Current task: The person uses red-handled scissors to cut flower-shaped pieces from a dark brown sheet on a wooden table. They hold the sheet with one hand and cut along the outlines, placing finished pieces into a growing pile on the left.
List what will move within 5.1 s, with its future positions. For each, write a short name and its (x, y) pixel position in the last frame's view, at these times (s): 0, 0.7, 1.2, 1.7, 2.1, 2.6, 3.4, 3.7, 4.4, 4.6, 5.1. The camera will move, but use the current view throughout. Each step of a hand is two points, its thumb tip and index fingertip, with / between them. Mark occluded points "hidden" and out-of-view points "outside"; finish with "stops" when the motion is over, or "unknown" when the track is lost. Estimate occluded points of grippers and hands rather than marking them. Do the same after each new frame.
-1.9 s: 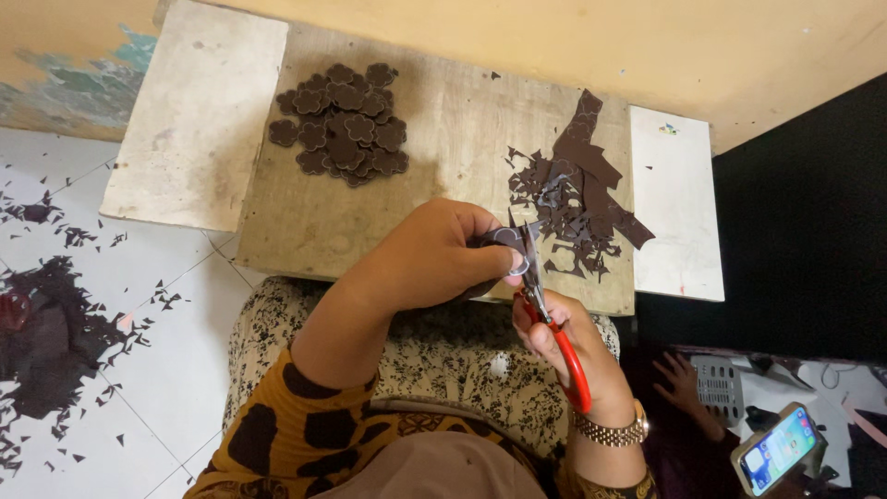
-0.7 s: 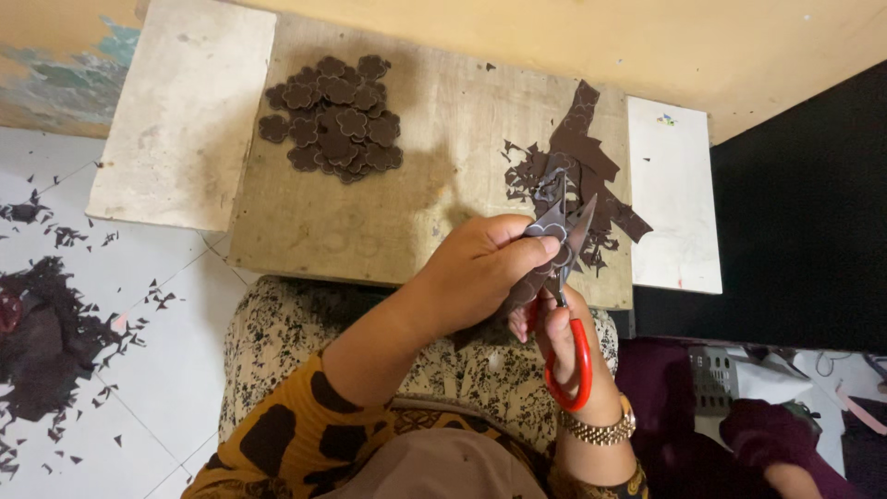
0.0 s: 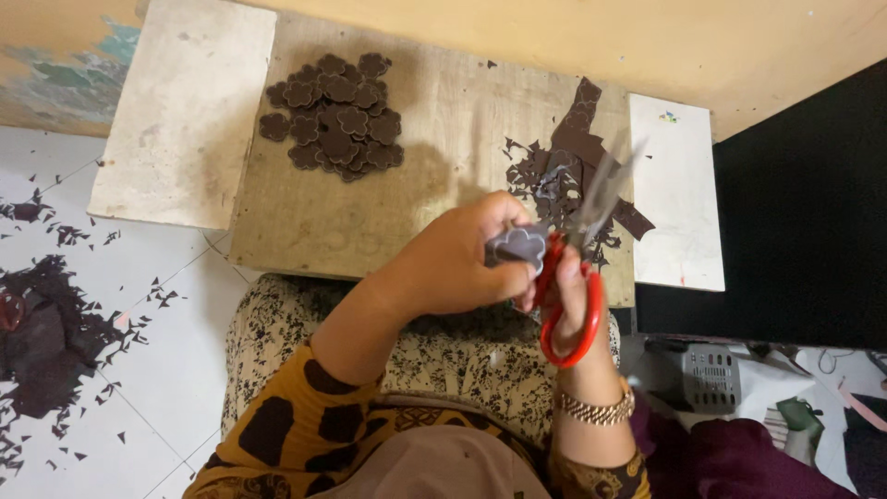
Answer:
red-handled scissors: (577, 256) (631, 239) (550, 254) (517, 259) (521, 257) (526, 255) (528, 258) (532, 259) (526, 260) (524, 262) (524, 267)
dark brown strip with flower outlines: (518, 247) (517, 173) (470, 151) (450, 149) (456, 154) (463, 162) (464, 171) (466, 174) (454, 143) (458, 139) (470, 134)
left hand: (525, 277)/(530, 244) (535, 234)/(546, 243) (504, 197)/(508, 193) (506, 191)/(506, 177) (519, 199)/(519, 185) (525, 201)/(524, 194) (529, 204)/(526, 196) (532, 204)/(531, 197) (507, 202)/(509, 183) (505, 200)/(508, 182) (503, 210)/(507, 189)
right hand: (559, 258)/(534, 274) (575, 220)/(578, 220) (511, 268)/(508, 263) (489, 280)/(483, 268) (500, 270)/(491, 271) (513, 272)/(489, 263) (520, 273)/(492, 277) (531, 273)/(495, 284) (517, 277)/(506, 297) (516, 279)/(505, 297) (518, 285)/(507, 304)

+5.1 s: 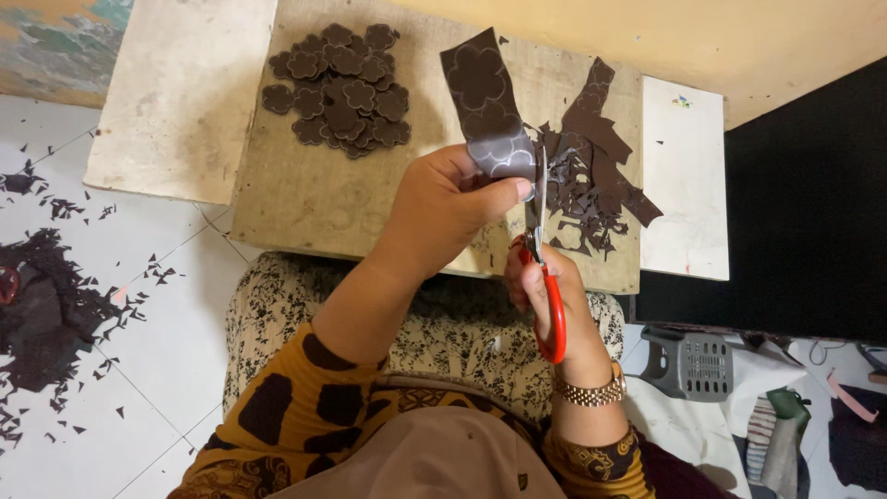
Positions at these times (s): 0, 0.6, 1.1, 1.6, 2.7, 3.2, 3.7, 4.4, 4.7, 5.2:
red-handled scissors: (538, 249) (570, 200) (567, 185) (553, 219) (565, 227) (567, 223) (568, 213) (563, 215) (561, 218) (542, 189)
dark brown strip with flower outlines: (489, 108) (546, 33) outside (519, 56) (503, 78) (501, 102) (494, 118) (492, 124) (488, 123) (454, 89)
left hand: (520, 190)/(525, 167) (551, 127)/(549, 77) (551, 105)/(551, 70) (537, 151)/(540, 126) (545, 162)/(548, 142) (556, 164)/(567, 156) (568, 160)/(571, 150) (560, 157)/(562, 146) (551, 159)/(557, 148) (503, 135)/(505, 124)
right hand: (532, 267)/(518, 287) (576, 221)/(539, 242) (569, 198)/(539, 224) (557, 242)/(514, 240) (564, 246)/(526, 252) (580, 241)/(528, 251) (575, 226)/(529, 243) (566, 227)/(524, 249) (562, 229)/(529, 251) (513, 197)/(540, 212)

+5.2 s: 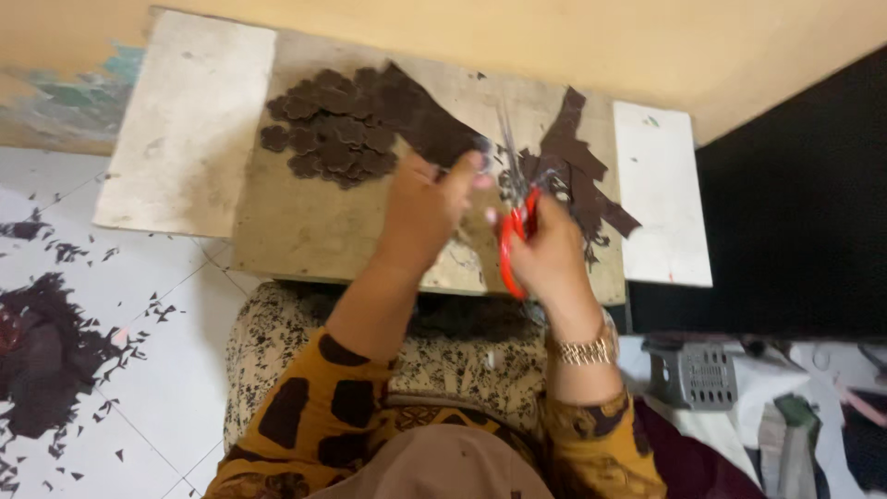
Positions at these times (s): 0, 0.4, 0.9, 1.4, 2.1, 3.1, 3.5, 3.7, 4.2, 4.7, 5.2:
red-handled scissors: (518, 205) (536, 163) (522, 167) (519, 242) (517, 242) (523, 252) (521, 251) (522, 255) (524, 263) (528, 260) (534, 257)
dark brown strip with flower outlines: (430, 121) (435, 88) (446, 83) (497, 100) (494, 99) (518, 115) (519, 124) (520, 133) (523, 142) (535, 142) (532, 136)
left hand: (477, 158)/(478, 148) (445, 140)/(445, 135) (457, 145)/(455, 132) (491, 176)/(495, 146) (497, 175)/(500, 152) (496, 184)/(508, 150) (490, 186)/(506, 145) (485, 192)/(504, 148) (494, 198)/(494, 154) (509, 211)/(505, 201) (519, 204)/(517, 204)
right hand: (492, 214)/(519, 227) (538, 175)/(554, 158) (505, 192)/(532, 189) (520, 255)/(482, 260) (518, 252)/(492, 273) (522, 266)/(503, 282) (518, 269)/(506, 287) (514, 270)/(512, 291) (509, 275)/(508, 291) (530, 285)/(502, 286) (540, 278)/(491, 243)

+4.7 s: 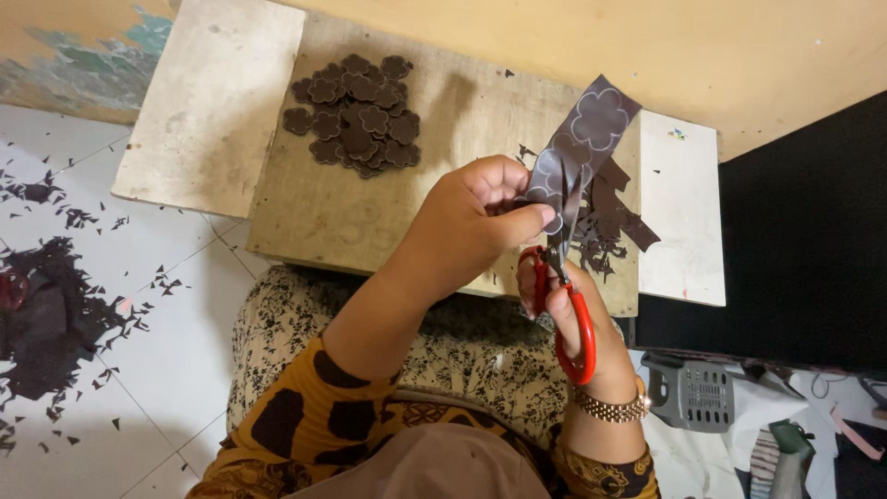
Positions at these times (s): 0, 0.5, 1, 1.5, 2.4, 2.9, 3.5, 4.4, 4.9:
red-handled scissors: (559, 269) (565, 267) (568, 258) (565, 261) (562, 266) (556, 266) (566, 259) (560, 256) (548, 248)
dark brown strip with flower outlines: (578, 150) (575, 143) (558, 137) (548, 142) (570, 146) (568, 144) (597, 154) (594, 163) (587, 150)
left hand: (543, 218)/(540, 207) (554, 211)/(552, 210) (565, 204)/(569, 191) (555, 199)/(565, 190) (551, 186)/(563, 185) (541, 186)/(547, 187) (554, 201)/(551, 212) (543, 184)/(547, 190) (537, 177)/(536, 160)
right hand: (562, 295)/(526, 292) (573, 289)/(519, 248) (568, 264)/(535, 281) (564, 268)/(535, 284) (565, 283)/(524, 286) (548, 284)/(532, 297) (565, 272)/(538, 285) (551, 273)/(534, 289) (541, 256)/(517, 276)

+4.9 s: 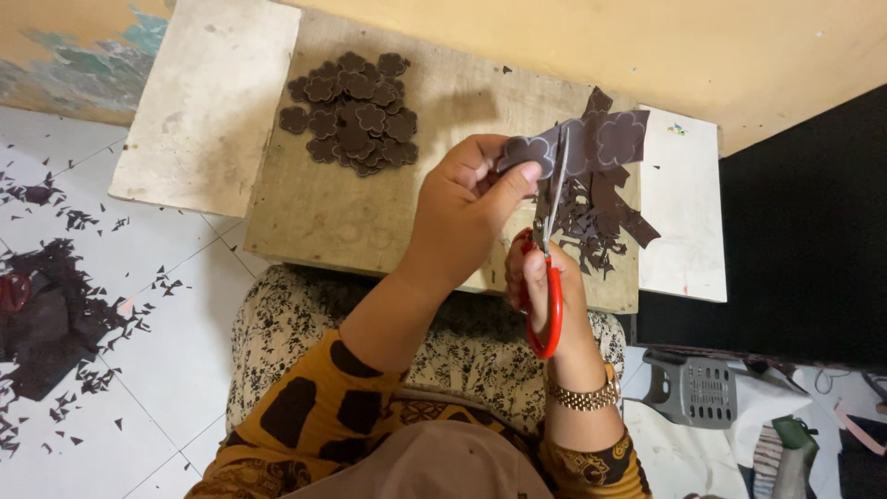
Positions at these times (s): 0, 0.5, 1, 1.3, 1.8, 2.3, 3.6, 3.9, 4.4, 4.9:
red-handled scissors: (545, 245) (541, 213) (543, 213) (546, 229) (548, 249) (549, 251) (551, 259) (553, 251) (558, 246) (548, 251)
dark brown strip with flower outlines: (582, 146) (576, 129) (581, 134) (581, 152) (577, 186) (573, 197) (585, 200) (590, 179) (597, 158) (569, 165)
left hand: (532, 173)/(531, 156) (519, 146)/(519, 128) (524, 144)/(519, 122) (525, 156)/(522, 132) (523, 175)/(515, 141) (526, 186)/(515, 141) (529, 197)/(526, 197) (544, 191)/(541, 192) (551, 190)/(538, 193) (532, 181)/(533, 177)
right hand: (537, 253)/(514, 274) (536, 227)/(512, 243) (539, 232)/(517, 252) (545, 250)/(519, 268) (538, 264)/(530, 283) (542, 266)/(531, 282) (560, 278)/(524, 294) (558, 266)/(516, 263) (552, 257)/(527, 270) (539, 263)/(525, 284)

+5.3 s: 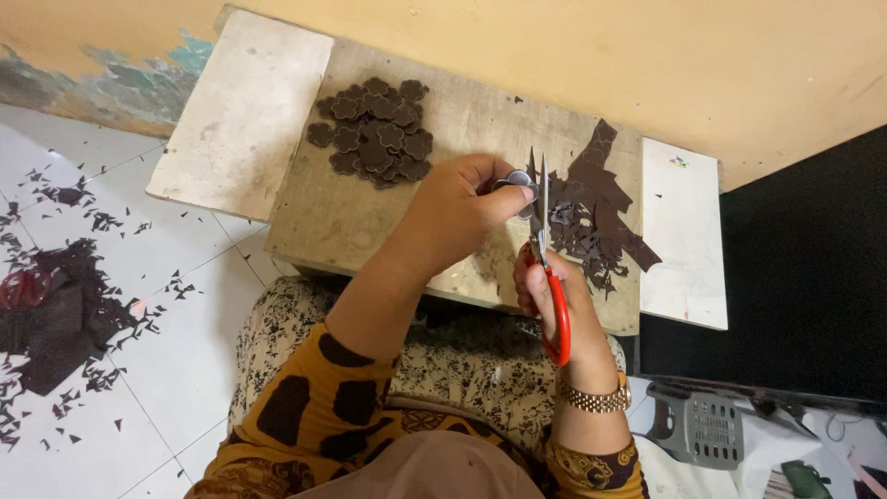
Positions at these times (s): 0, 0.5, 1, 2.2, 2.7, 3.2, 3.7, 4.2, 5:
dark brown strip with flower outlines: (518, 191) (517, 192) hidden hidden hidden hidden hidden hidden (460, 225)
dark brown flower cutout: hidden hidden (511, 172) (536, 186) (538, 186) (536, 180) (534, 198) (530, 205) (429, 159)
left hand: (522, 193)/(524, 195) (528, 186)/(528, 190) (520, 186)/(521, 170) (534, 201)/(530, 177) (536, 202)/(533, 176) (528, 193)/(527, 181) (537, 211)/(533, 192) (536, 216)/(530, 202) (444, 161)/(428, 143)
right hand: (535, 268)/(527, 289) (534, 265)/(525, 289) (540, 258)/(527, 289) (548, 276)/(514, 286) (545, 273)/(522, 289) (560, 277)/(515, 287) (546, 282)/(511, 278) (543, 283)/(517, 286) (530, 267)/(522, 280)

